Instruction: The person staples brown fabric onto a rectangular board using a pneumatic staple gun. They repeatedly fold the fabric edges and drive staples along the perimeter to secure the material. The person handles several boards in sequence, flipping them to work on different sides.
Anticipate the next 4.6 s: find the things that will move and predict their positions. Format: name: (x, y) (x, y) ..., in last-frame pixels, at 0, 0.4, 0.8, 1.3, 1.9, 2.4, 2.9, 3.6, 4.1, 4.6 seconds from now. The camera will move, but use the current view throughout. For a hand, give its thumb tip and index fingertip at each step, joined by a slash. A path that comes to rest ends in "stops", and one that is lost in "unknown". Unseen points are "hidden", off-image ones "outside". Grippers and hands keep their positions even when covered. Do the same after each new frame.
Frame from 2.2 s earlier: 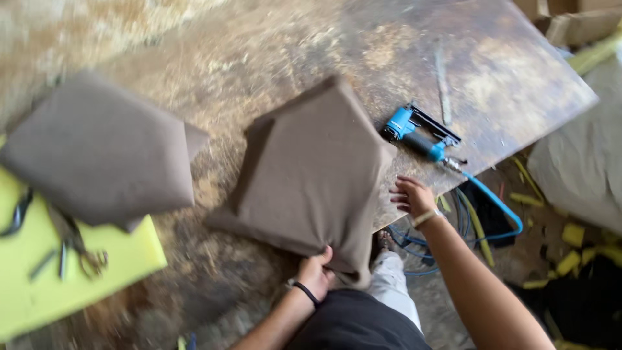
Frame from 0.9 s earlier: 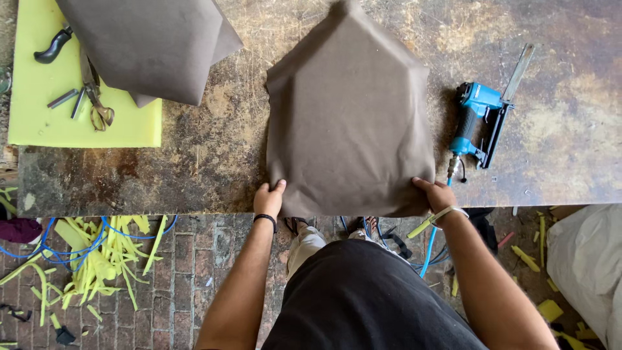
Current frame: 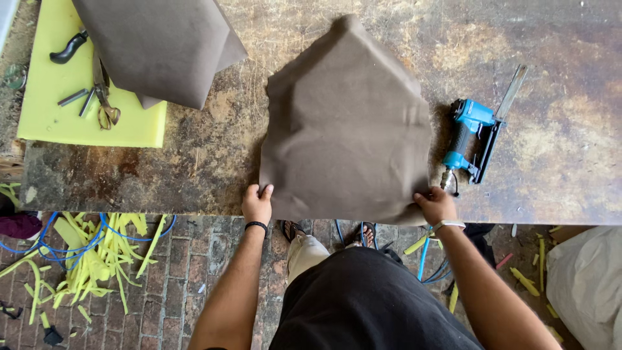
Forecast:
brown fabric sheet: (347, 131) (350, 137) (343, 147) (345, 129) (338, 115) (338, 117) (338, 117) (337, 132) (343, 132) (365, 147)
left hand: (271, 185)/(262, 191) (270, 148)/(271, 151) (273, 87)/(273, 86) (286, 80)/(282, 68) (333, 99)/(324, 71) (330, 98)/(324, 75) (333, 145)/(329, 113) (331, 191)/(331, 165) (316, 195)/(300, 172) (301, 181)/(279, 153)
right hand: (417, 197)/(422, 193) (426, 152)/(430, 145) (418, 100)/(435, 94) (419, 81)/(424, 79) (353, 35)/(356, 26) (327, 68)/(326, 47) (341, 156)/(339, 129) (335, 175)/(345, 148) (369, 215)/(396, 183) (436, 179)/(440, 144)

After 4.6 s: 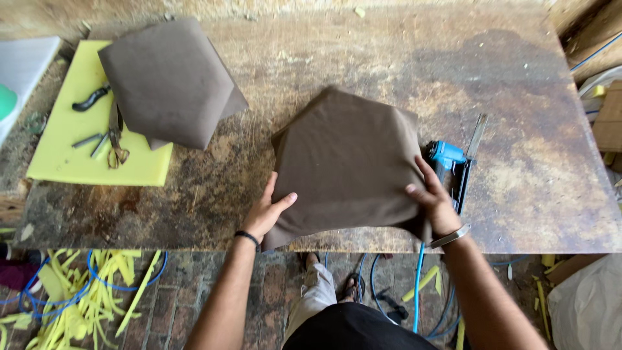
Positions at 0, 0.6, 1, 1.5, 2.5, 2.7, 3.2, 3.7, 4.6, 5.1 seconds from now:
brown fabric sheet: (348, 165) (280, 109) (266, 96) (291, 86) (276, 96) (277, 97) (286, 117) (291, 95) (272, 107) (264, 101)
foam-padded wooden board: hidden (312, 142) (294, 131) (302, 132) (310, 126) (308, 128) (319, 149) (317, 142) (304, 105) (292, 96)
blue pneumatic staple gun: (448, 173) (448, 173) (448, 173) (448, 173) (430, 174) (410, 158) (429, 58) (405, 159) (407, 189) (407, 189)
left hand: (292, 197)/(274, 177) (201, 175)/(236, 151) (311, 34)/outside (313, 4)/(341, 5) (331, 40)/(353, 1) (338, 42)/outside (353, 62)/outside (350, 28)/outside (253, 79)/(273, 38) (267, 98)/(274, 42)
right hand: (409, 187)/(412, 161) (389, 17)/(380, 41) (337, 15)/(346, 18) (357, 24)/(340, 27) (414, 187)/(436, 177) (394, 156)/(410, 155) (410, 91)/(403, 71) (400, 175)/(410, 154) (269, 171)/(271, 138) (293, 140)/(274, 144)

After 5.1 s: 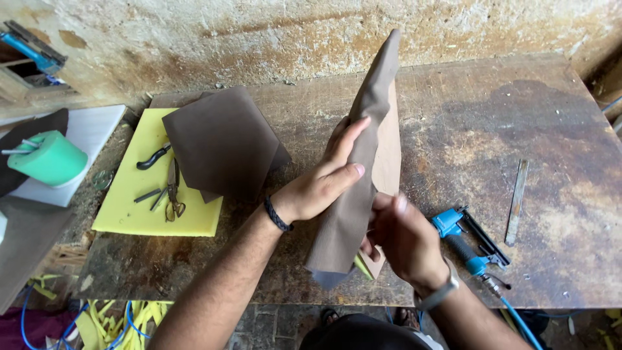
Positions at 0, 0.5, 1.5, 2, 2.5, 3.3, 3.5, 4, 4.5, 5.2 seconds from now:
brown fabric sheet: (358, 170) (403, 129) (422, 101) (418, 99) (422, 106) (411, 35) (326, 30) (316, 124) (345, 88) (355, 155)
foam-padded wooden board: (385, 165) (432, 165) (417, 170) (411, 170) (425, 171) (401, 152) (357, 148) (353, 153) (372, 163) (384, 169)
blue pneumatic staple gun: (466, 241) (466, 241) (477, 181) (474, 170) (463, 237) (477, 245) stops
left hand: (359, 167)/(364, 118) (381, 169)/(362, 144) (393, 151)/(383, 105) (390, 156)/(381, 107) (391, 162)/(387, 108) (287, 186)/(309, 162) (277, 153)/(284, 106) (325, 140)/(316, 105) (336, 64)/(330, 97) (364, 108)/(367, 90)
right hand: (394, 209)/(366, 210) (379, 200)/(371, 214) (473, 208)/(466, 181) (465, 190)/(468, 188) (460, 248)/(459, 232) (507, 60)/(521, 38) (456, 119)/(449, 130) (392, 157)/(392, 156) (363, 119)/(372, 95) (380, 98)/(373, 121)

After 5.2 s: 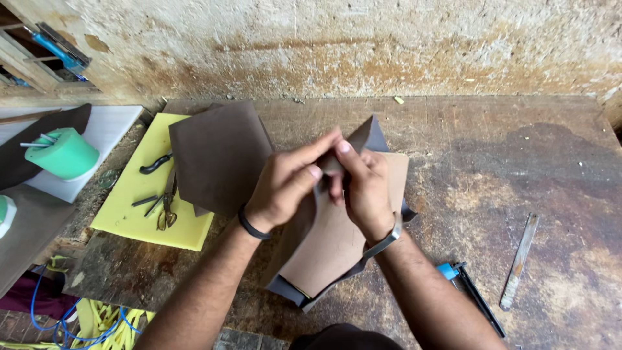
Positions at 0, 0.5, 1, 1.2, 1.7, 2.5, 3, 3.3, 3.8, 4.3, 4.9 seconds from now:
brown fabric sheet: (306, 209) (302, 202) (298, 207) (290, 217) (288, 228) (306, 137) (293, 108) (292, 118) (306, 205) (337, 191) (315, 229)
foam-padded wooden board: (335, 228) (334, 221) (344, 213) (337, 220) (325, 235) (335, 200) (306, 205) (286, 198) (326, 239) (333, 234) (344, 225)
blue pneumatic staple gun: (465, 292) (465, 292) (459, 290) (442, 278) (368, 207) (438, 246) (431, 268) stops
left hand: (314, 166)/(328, 139) (331, 149)/(340, 159) (329, 164)/(330, 138) (327, 164)/(331, 127) (332, 167)/(334, 126) (310, 169)/(302, 134) (253, 181)/(246, 162) (143, 248)/(171, 213) (290, 209)/(298, 194) (357, 206)/(342, 161) (339, 181)/(343, 184)
right hand: (346, 147)/(336, 170) (349, 154)/(341, 175) (435, 299)/(461, 279) (431, 287)/(451, 275) (363, 223)/(367, 226) (427, 261)/(449, 240) (388, 221)/(403, 216) (387, 167)/(391, 163) (362, 183)/(365, 159) (375, 148)/(383, 131) (397, 132)/(387, 139)

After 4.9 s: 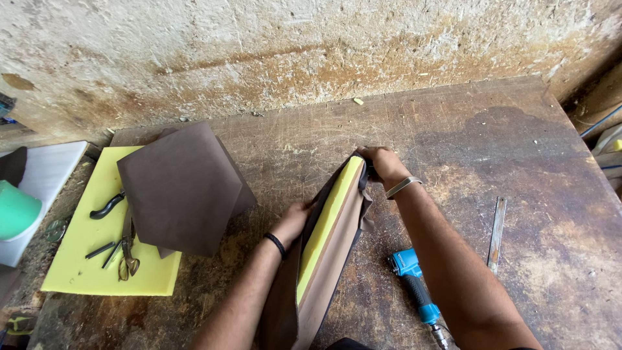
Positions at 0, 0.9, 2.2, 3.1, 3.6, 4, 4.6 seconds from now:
brown fabric sheet: (296, 258) (300, 234) (303, 202) (315, 213) (317, 212) (319, 222) (317, 234)
foam-padded wooden board: (326, 248) (329, 235) (315, 253) (326, 251) (328, 247) (333, 253) (332, 268)
long flat metal blade: (496, 235) (496, 235) (493, 234) (368, 178) (353, 216) (346, 224) (326, 269)
thin yellow foam strip: hidden hidden hidden hidden hidden (306, 224) (289, 284)
left hand: (313, 203)/(319, 205) (303, 307)/(288, 275) (289, 312)/(270, 278) (307, 315)/(291, 264) (310, 318)/(296, 264) (318, 322)/(301, 269) (319, 343)/(300, 284)
right hand: (363, 146)/(355, 154) (371, 154)/(365, 158) (465, 268)/(484, 266) (386, 220)/(389, 198) (356, 255)/(370, 224) (354, 273)/(368, 247) (329, 334)/(350, 299)

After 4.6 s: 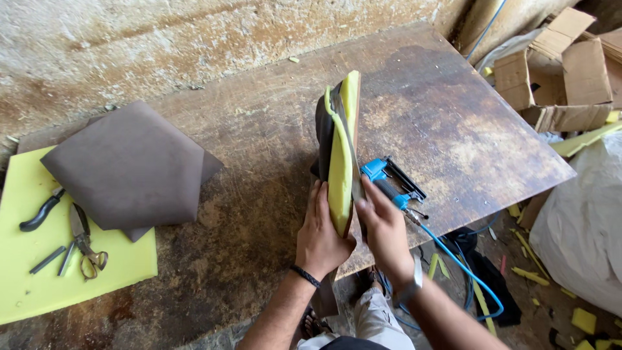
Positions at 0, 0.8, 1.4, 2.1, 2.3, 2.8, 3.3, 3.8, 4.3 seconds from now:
brown fabric sheet: (325, 136) (319, 129) (299, 171) (290, 178) (289, 184) (299, 178) (306, 141) (311, 120) (292, 146)
foam-padded wooden board: (344, 160) (336, 158) (317, 182) (323, 177) (321, 180) (330, 167) (324, 151) (321, 160) (314, 173)
long flat metal blade: (348, 146) (444, 147) (407, 122) (407, 109) stops
thin yellow foam strip: (339, 131) (292, 184) (292, 184) hidden hidden hidden hidden hidden hidden
left hand: (348, 228)/(320, 183) (348, 229)/(313, 185) (292, 206)/(276, 199) (281, 220)/(280, 220) (284, 220)/(277, 232) (301, 113)/(306, 113) (314, 91)/(310, 82) (329, 87)/(323, 95) (325, 119)/(309, 114)
right hand: (360, 205)/(365, 180) (431, 214)/(421, 207) (415, 151)/(413, 158) (366, 109)/(357, 116) (336, 91)/(325, 103) (328, 91)/(323, 91) (338, 67)/(342, 61) (347, 59)/(347, 54) (336, 98)/(335, 90)

